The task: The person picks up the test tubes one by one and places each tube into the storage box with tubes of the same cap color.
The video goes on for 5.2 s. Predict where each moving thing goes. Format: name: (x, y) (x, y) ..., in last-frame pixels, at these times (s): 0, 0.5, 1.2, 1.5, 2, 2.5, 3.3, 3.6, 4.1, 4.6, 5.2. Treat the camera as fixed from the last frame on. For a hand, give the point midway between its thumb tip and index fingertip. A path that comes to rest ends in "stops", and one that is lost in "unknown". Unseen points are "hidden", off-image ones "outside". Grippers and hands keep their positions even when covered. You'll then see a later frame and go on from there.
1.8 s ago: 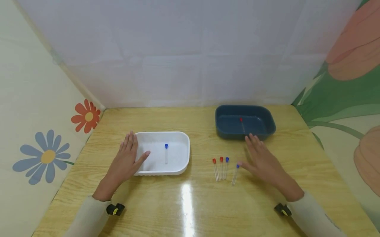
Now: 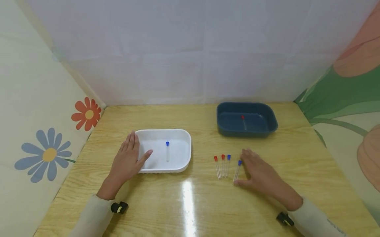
blue-capped test tube: (237, 170) (237, 170) (237, 171) (237, 170) (236, 166) (233, 160) (224, 156) (222, 155) (215, 153) (211, 153) (205, 152)
right hand: (232, 168) (232, 168) (231, 169) (230, 169) (230, 166) (226, 160) (218, 156) (215, 155) (209, 154) (204, 153) (198, 153)

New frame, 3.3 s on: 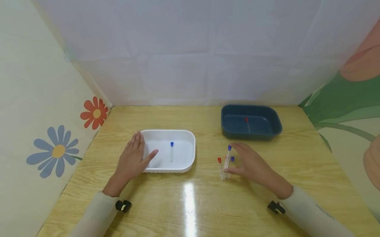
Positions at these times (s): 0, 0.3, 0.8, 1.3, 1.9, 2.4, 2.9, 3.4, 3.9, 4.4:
blue-capped test tube: (227, 157) (226, 156) (219, 154) (215, 153) (209, 153) (206, 152) (203, 152) (201, 152) (198, 151) (194, 150)
right hand: (221, 157) (219, 156) (213, 155) (208, 154) (202, 153) (199, 153) (195, 153) (194, 153) (192, 152) (187, 150)

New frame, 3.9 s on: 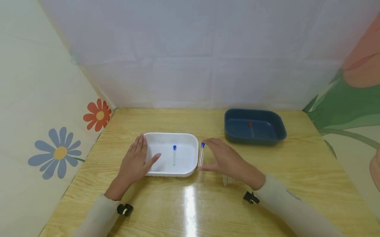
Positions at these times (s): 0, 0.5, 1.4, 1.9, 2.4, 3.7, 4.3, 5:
blue-capped test tube: (201, 155) (197, 153) (191, 152) (187, 152) (185, 153) (181, 153) (179, 154) (179, 155)
right hand: (195, 155) (190, 154) (184, 152) (180, 153) (178, 154) (174, 152) (173, 155) (173, 159)

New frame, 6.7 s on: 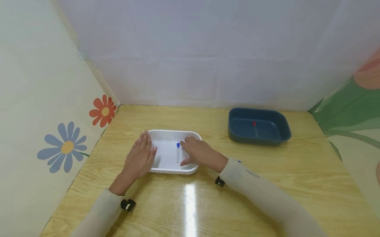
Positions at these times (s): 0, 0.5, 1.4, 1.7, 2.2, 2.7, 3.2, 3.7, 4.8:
right hand: (174, 154) (176, 154) (184, 157) (188, 157) (196, 158) (204, 160) (212, 164) (220, 167) (231, 171)

